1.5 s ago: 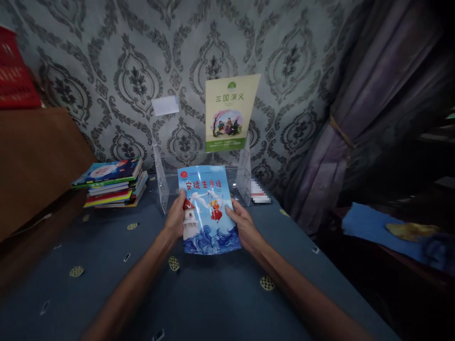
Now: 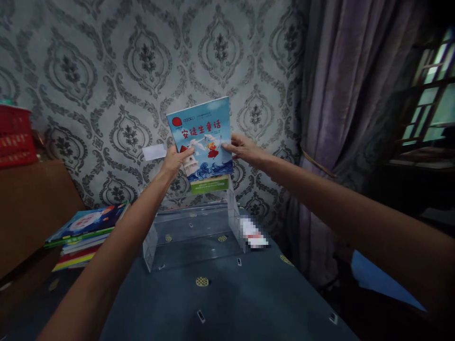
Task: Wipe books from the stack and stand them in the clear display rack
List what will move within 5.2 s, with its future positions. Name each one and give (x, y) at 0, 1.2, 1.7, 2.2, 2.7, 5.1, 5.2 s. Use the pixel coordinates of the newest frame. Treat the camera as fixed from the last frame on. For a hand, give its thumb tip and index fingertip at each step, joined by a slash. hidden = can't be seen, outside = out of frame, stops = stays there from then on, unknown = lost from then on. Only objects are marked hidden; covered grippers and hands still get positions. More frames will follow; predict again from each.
light blue Andersen fairy tale book: (203, 142) (207, 159) (207, 162) (206, 162) (207, 162) hidden (206, 164)
left hand: (198, 148)/(192, 142) (201, 160)/(194, 150) (196, 156)/(196, 158) (192, 153)/(194, 159) (198, 160)/(197, 164) unknown
right hand: (218, 145)/(219, 143) (220, 162)/(222, 159) (223, 161)/(221, 162) stops

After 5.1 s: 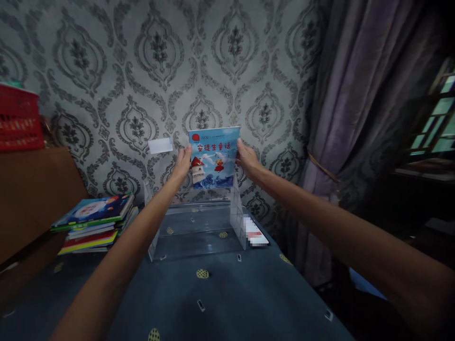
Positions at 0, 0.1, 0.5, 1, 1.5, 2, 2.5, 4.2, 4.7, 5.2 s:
dark blue carp storybook: (97, 208) (97, 208) (97, 208) (97, 208) (97, 208) (98, 212) (92, 219) (103, 312) (144, 333) (178, 320)

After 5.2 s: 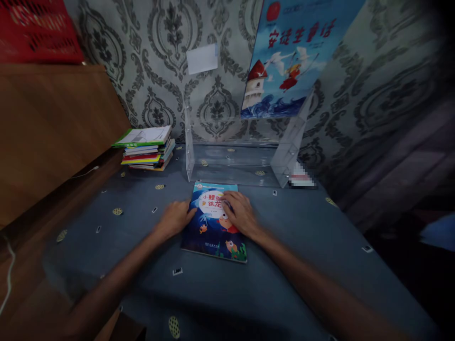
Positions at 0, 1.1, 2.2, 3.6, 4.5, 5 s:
left hand: (195, 210)/(191, 203) (198, 194)/(206, 188) (198, 197)/(206, 189) (195, 193)/(203, 189) stops
right hand: (223, 203)/(218, 201) (227, 199)/(226, 189) (232, 209)/(231, 198) (223, 228)/(214, 226) (224, 222)/(217, 217) (230, 218)/(226, 210)

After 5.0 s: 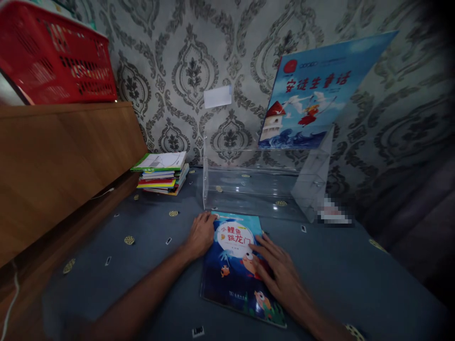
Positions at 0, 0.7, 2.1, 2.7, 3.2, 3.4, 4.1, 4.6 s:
left hand: (210, 225)/(218, 218) (211, 218)/(210, 209) (216, 216)/(219, 212) (214, 211)/(220, 213) (210, 209)/(218, 213) (209, 208)/(220, 213) (206, 207)/(230, 217) (204, 207)/(229, 215)
right hand: (255, 259)/(247, 246) (253, 265)/(246, 251) (263, 249)/(253, 241) (260, 249)/(249, 243) (259, 251)/(246, 245) (259, 249)/(247, 245) (261, 251)/(247, 255) (263, 251)/(249, 251)

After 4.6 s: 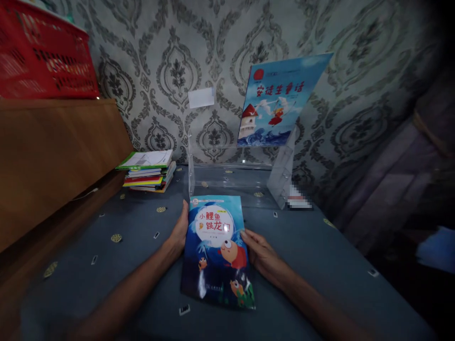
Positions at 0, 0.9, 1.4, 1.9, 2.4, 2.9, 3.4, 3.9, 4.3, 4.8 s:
dark blue carp storybook: (217, 246) (222, 250) (231, 237) (231, 234) (230, 241) (235, 241) (233, 242) (229, 243) (209, 250) (204, 245)
left hand: (189, 201)/(213, 207) (201, 208)/(200, 205) (207, 204)/(210, 200) (208, 193)/(215, 198) (221, 216)/(216, 204) (264, 287)/(276, 273) (264, 307)/(271, 274) (222, 230)/(223, 220) (211, 231)/(216, 223) (235, 257)/(232, 240)
right hand: (238, 233)/(229, 235) (239, 231)/(231, 226) (253, 223)/(245, 217) (254, 224)/(245, 221) (247, 227)/(244, 227) (253, 219)/(246, 229) (249, 224)/(248, 231) (247, 229)/(249, 234) (240, 249)/(242, 255) (255, 219)/(249, 218)

